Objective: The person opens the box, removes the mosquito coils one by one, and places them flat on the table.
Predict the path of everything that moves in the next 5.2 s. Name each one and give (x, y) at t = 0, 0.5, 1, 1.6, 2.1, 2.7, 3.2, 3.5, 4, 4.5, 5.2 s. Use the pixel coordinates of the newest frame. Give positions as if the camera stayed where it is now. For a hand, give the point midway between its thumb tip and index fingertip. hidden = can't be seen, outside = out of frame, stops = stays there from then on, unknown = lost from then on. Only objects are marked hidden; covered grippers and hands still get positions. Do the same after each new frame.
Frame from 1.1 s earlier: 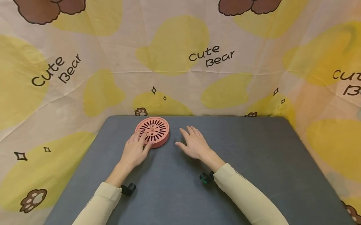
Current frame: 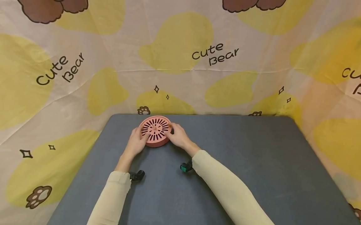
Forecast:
round pink box base: (156, 134) (157, 134) (159, 136) (170, 137) (180, 138) (191, 141) (199, 144) (200, 146) stops
pink slotted lid: (156, 129) (156, 128) (158, 131) (169, 132) (180, 133) (192, 136) (199, 140) (200, 141) stops
left hand: (143, 129) (143, 128) (146, 130) (157, 131) (167, 133) (178, 137) (185, 140) stops
right hand: (164, 128) (164, 128) (167, 130) (178, 131) (189, 132) (202, 137) (210, 141) (212, 143) (214, 143) (214, 135) (198, 139)

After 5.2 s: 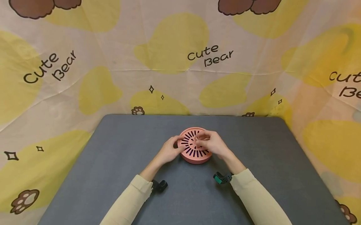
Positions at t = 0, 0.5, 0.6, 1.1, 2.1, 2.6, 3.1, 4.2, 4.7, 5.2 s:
pink slotted lid: (196, 144) (196, 144) (196, 144) (199, 142) (226, 130) (234, 126) (227, 127) (224, 130) stops
right hand: (194, 139) (192, 139) (192, 140) (195, 138) (224, 125) (232, 120) (225, 121) (222, 122) (209, 125) (197, 132)

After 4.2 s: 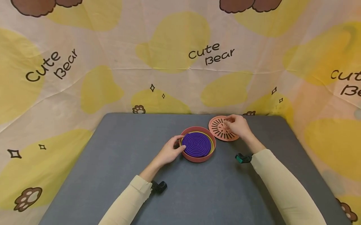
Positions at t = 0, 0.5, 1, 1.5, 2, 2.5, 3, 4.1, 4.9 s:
purple mosquito coil: (196, 144) (196, 144) (196, 144) (196, 145) (196, 145) (197, 144) (197, 143) (210, 136) (246, 129)
right hand: (223, 121) (210, 123) (198, 130) (192, 136) (190, 136) (189, 138) (190, 135) (208, 125) (247, 118)

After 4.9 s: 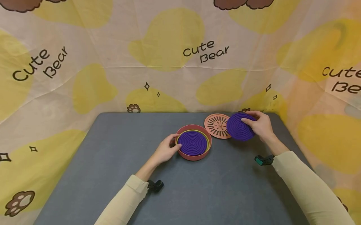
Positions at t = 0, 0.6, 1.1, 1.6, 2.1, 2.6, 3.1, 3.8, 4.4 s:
purple mosquito coil: (241, 126) (253, 123) (251, 125) (248, 127) stops
right hand: (242, 115) (255, 115) (255, 117) (253, 120) (250, 116) (238, 114) (218, 119) (197, 131) (191, 132)

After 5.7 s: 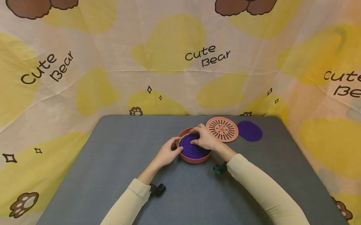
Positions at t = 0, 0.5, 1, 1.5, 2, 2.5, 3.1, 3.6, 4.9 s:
purple mosquito coil: (194, 146) (194, 146) (194, 145) (199, 139) (220, 138) (239, 139) (262, 138) (278, 141) (276, 145)
right hand: (188, 138) (190, 137) (193, 136) (201, 128) (223, 127) (244, 129) (268, 130) (283, 134) (282, 135)

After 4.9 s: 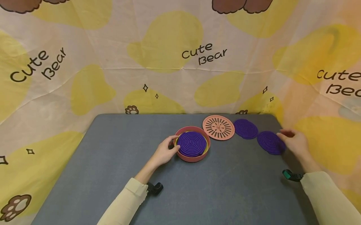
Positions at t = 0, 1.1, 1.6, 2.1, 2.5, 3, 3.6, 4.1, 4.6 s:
right hand: (277, 133) (237, 126) (220, 126) (202, 129) (191, 130) (185, 132) (184, 135) (184, 138) (183, 139)

